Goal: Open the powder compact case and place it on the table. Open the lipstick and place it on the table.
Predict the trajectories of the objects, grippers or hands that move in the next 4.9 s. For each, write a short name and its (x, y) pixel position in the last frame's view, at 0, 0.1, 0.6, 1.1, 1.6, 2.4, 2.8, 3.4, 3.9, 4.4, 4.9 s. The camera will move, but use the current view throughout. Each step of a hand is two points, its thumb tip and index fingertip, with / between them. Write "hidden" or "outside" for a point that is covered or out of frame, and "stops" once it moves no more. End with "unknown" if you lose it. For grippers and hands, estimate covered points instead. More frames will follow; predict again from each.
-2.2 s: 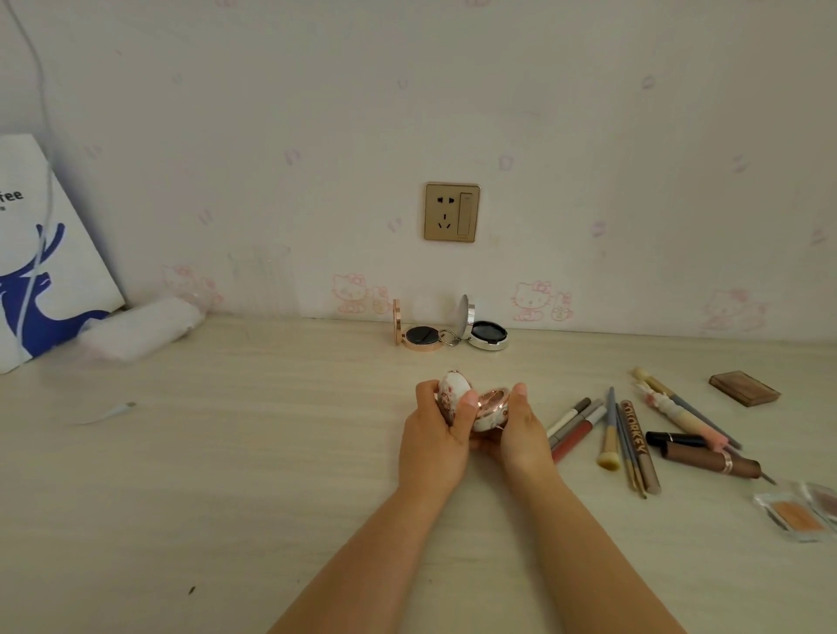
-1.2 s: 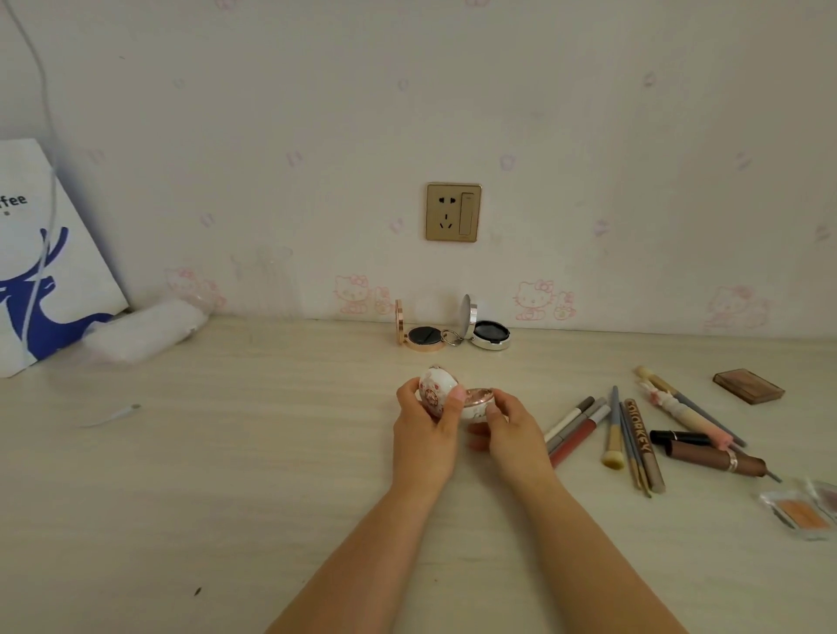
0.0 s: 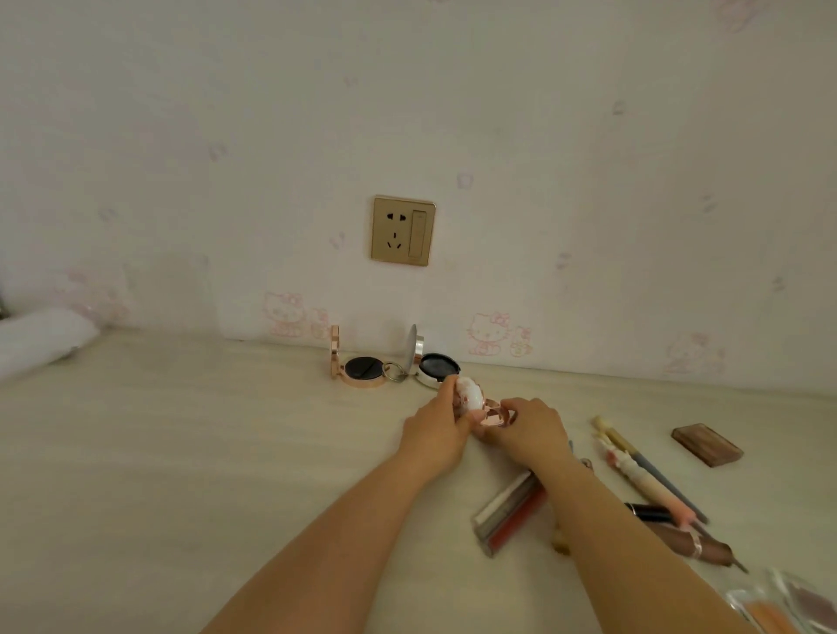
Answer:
white floral powder compact: (481, 405) (493, 399) (497, 377) (494, 366) stops
red lip gloss tube: (513, 526) (513, 526) (513, 526) (513, 526) (513, 526) (518, 517) (508, 502) (380, 508) (376, 506) (359, 505) (347, 503)
silver lip gloss applicator cap: (550, 480) (550, 480) (550, 480) (550, 480) (550, 480) (555, 480) (554, 470) (460, 493) (459, 495) (442, 499) (421, 508)
left hand: (480, 407)/(459, 371) (493, 400)/(472, 368) (492, 372)/(472, 359) (483, 369)/(472, 359) (468, 378)/(460, 360) (513, 530)/(496, 505) (491, 511)/(476, 498) (349, 514)/(344, 529) (329, 495)/(330, 523) (307, 480)/(307, 524) (305, 495)/(306, 494)
right hand: (470, 419)/(495, 431) (481, 411)/(505, 423) (486, 389)/(509, 376) (483, 375)/(509, 366) (480, 391)/(510, 378) (591, 528)/(567, 511) (586, 514)/(574, 496) (459, 475)/(438, 504) (451, 482)/(435, 501) (435, 491)/(423, 501) (432, 499)/(414, 510)

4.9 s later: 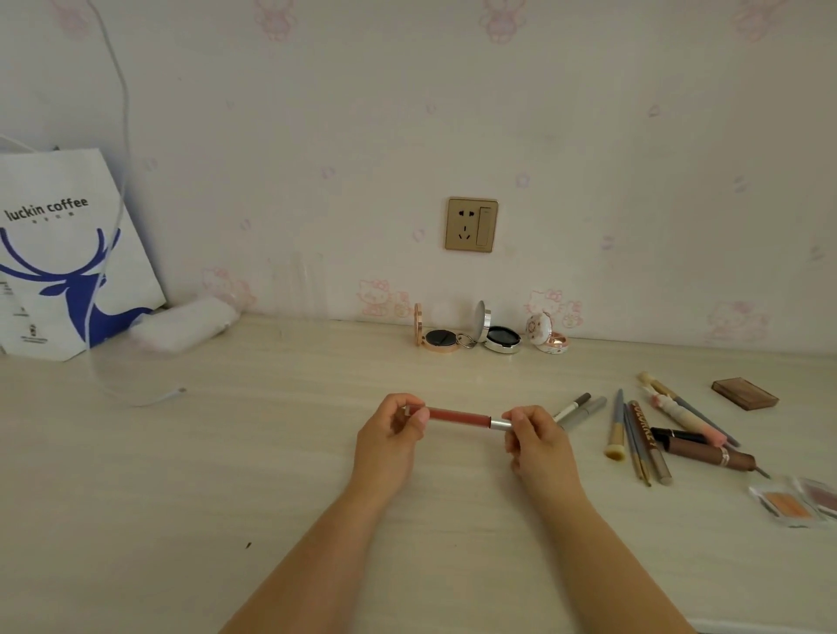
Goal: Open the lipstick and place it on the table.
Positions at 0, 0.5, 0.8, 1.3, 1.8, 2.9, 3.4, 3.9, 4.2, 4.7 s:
red lip gloss tube: (452, 417) (444, 414) (445, 415) (420, 402) (424, 374) (414, 363) stops
silver lip gloss applicator cap: (504, 425) (499, 422) (501, 426) (475, 403) (471, 378) (467, 367) stops
left hand: (424, 410)/(427, 407) (413, 406)/(417, 405) (413, 406)/(416, 407) (398, 401)/(398, 397) (404, 372)/(407, 368) (406, 359)/(393, 337) (553, 418)/(559, 414) (686, 457)/(675, 437) (697, 447)/(676, 423) (644, 428)/(622, 413)
right hand: (513, 415)/(501, 421) (499, 420)/(490, 416) (504, 420)/(491, 417) (477, 402)/(471, 395) (465, 373)/(464, 370) (478, 362)/(478, 344) (613, 426)/(609, 413) (732, 462)/(730, 458) (735, 460)/(723, 449) (718, 449)/(713, 449)

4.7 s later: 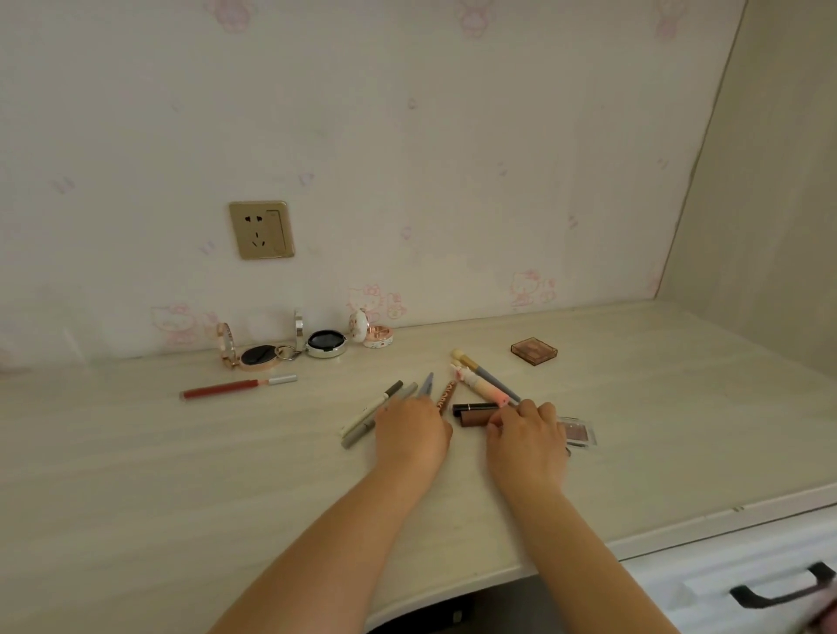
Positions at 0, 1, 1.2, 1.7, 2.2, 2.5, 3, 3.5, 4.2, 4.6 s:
brown COLORKEY lip gloss tube: (446, 396) (220, 467) (223, 461) (226, 464) (224, 464) (220, 463) (215, 469) (210, 462) (208, 457) (199, 454)
gold lip gloss applicator cap: hidden (265, 457) (281, 446) (270, 449) (266, 451) (272, 448) (282, 443) (281, 446) (284, 439) (294, 428)
left hand: (437, 406)/(423, 395) (220, 479)/(222, 453) (206, 465)/(216, 460) (210, 466)/(215, 461) (197, 462)/(210, 472) (197, 460)/(206, 466) (214, 469)/(207, 460) (198, 467)/(191, 467) (194, 464)/(188, 462) (190, 461)/(179, 460)
right hand: (494, 410)/(497, 409) (236, 457)/(239, 447) (252, 446)/(255, 452) (279, 437)/(271, 453) (269, 435)/(262, 453) (261, 445)/(259, 448) (279, 439)/(266, 444) (285, 431)/(275, 447) (290, 425)/(276, 436) (301, 421)/(285, 421)

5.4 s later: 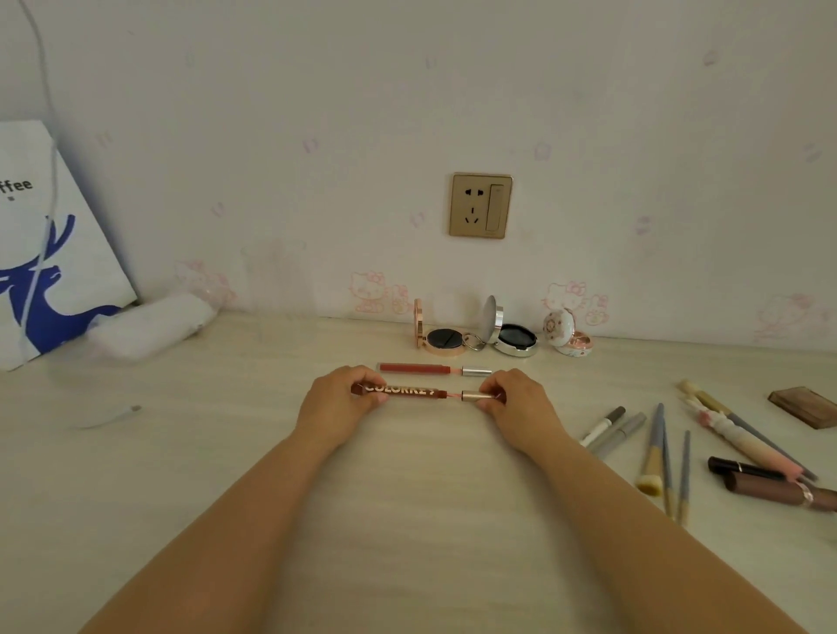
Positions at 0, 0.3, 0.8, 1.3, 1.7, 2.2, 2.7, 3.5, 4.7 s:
brown and rose-gold lipstick: (782, 492) (782, 492) (782, 492) (782, 492) (782, 492) (782, 492) (778, 479) (550, 445) (547, 449)
brown lipstick cap: hidden hidden hidden hidden hidden hidden hidden (571, 435) (627, 448)
left hand: (386, 396)/(387, 387) (391, 383)/(391, 377) (390, 380)/(387, 371) (493, 407)/(494, 404) (700, 427)/(702, 425) (749, 442)/(741, 442) (789, 479)/(760, 453) (542, 450)/(536, 447) (538, 454)/(548, 489)
right hand: (479, 397)/(480, 390) (481, 386)/(482, 379) (485, 381)/(486, 373) (555, 420)/(546, 418) (802, 449)/(782, 446) outside/(823, 459) (795, 486)/(783, 460) (550, 425)/(542, 441) (632, 427)/(604, 447)

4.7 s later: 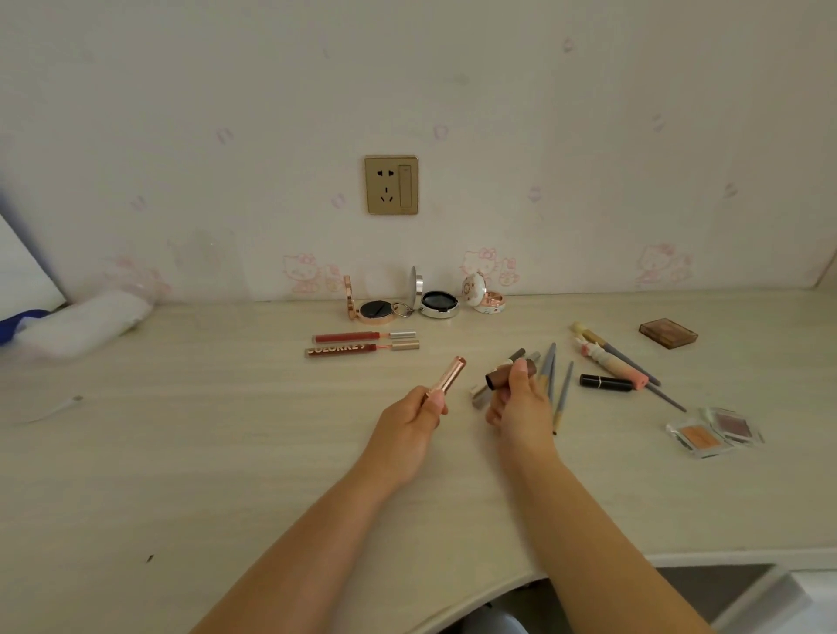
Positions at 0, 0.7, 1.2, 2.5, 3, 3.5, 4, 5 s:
brown and rose-gold lipstick: (445, 382) (519, 275) (527, 279) (523, 284) stops
brown lipstick cap: (509, 374) (554, 281) (553, 285) (543, 287) stops
black lipstick: (607, 383) (607, 383) (607, 383) (607, 383) (607, 383) (585, 391) (540, 386) (523, 300)
black lipstick cap: hidden hidden hidden hidden hidden hidden (559, 381) (594, 300)
left hand: (439, 387)/(448, 414) (533, 289)/(530, 285) (530, 281)/(525, 285) (534, 294)/(518, 284) (611, 368)/(602, 364) (597, 383)/(586, 373) (537, 392)/(529, 377) (533, 305)/(536, 309)
right hand: (515, 359)/(493, 376) (552, 278)/(545, 284) (548, 288)/(553, 289) (564, 292)/(567, 279) (605, 358)/(594, 358) (599, 375)/(595, 374) (550, 368)/(540, 387) (595, 302)/(582, 299)

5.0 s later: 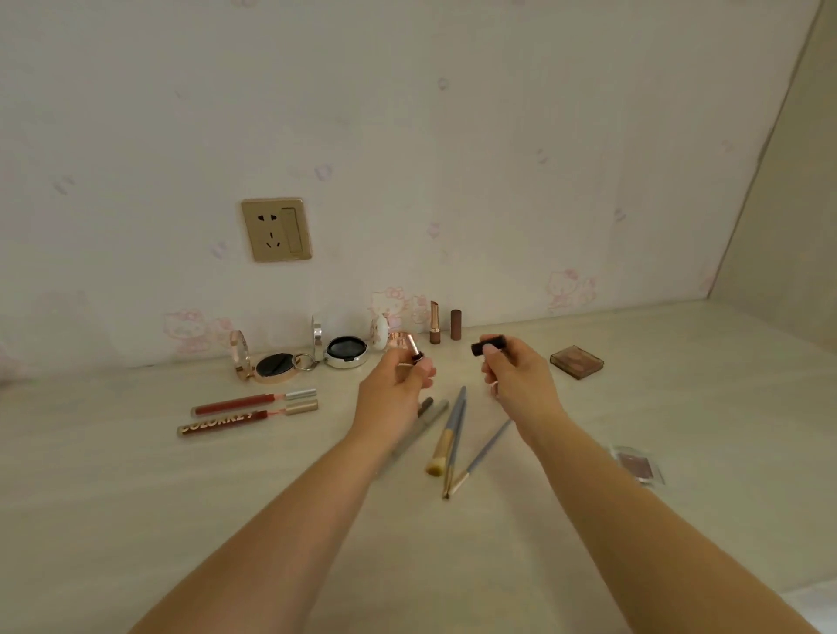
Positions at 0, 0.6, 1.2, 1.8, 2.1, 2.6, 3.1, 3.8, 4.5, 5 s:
black lipstick: (415, 352) (436, 339) stops
black lipstick cap: (488, 345) (462, 325) (457, 334) stops
pink lip gloss with white figurine cap: (508, 395) (508, 395) (508, 395) (513, 399) (517, 400) (369, 395) (251, 468) (260, 485) (248, 494) (242, 491)
left hand: (425, 356)/(428, 360) (442, 343)/(440, 343) (444, 344)/(439, 336) (495, 391)/(498, 392) (505, 400)/(508, 406) (373, 405)/(379, 411) (241, 487)/(235, 477) (220, 470)/(232, 520) (234, 494)/(233, 482) (230, 492)/(226, 479)
right hand: (491, 345)/(479, 343) (455, 328)/(462, 326) (450, 341)/(460, 334) (518, 386)/(527, 392) (516, 391)/(539, 405) (374, 416)/(383, 422) (254, 441)/(254, 458) (250, 468)/(253, 493) (253, 509)/(268, 473) (260, 483)/(265, 472)

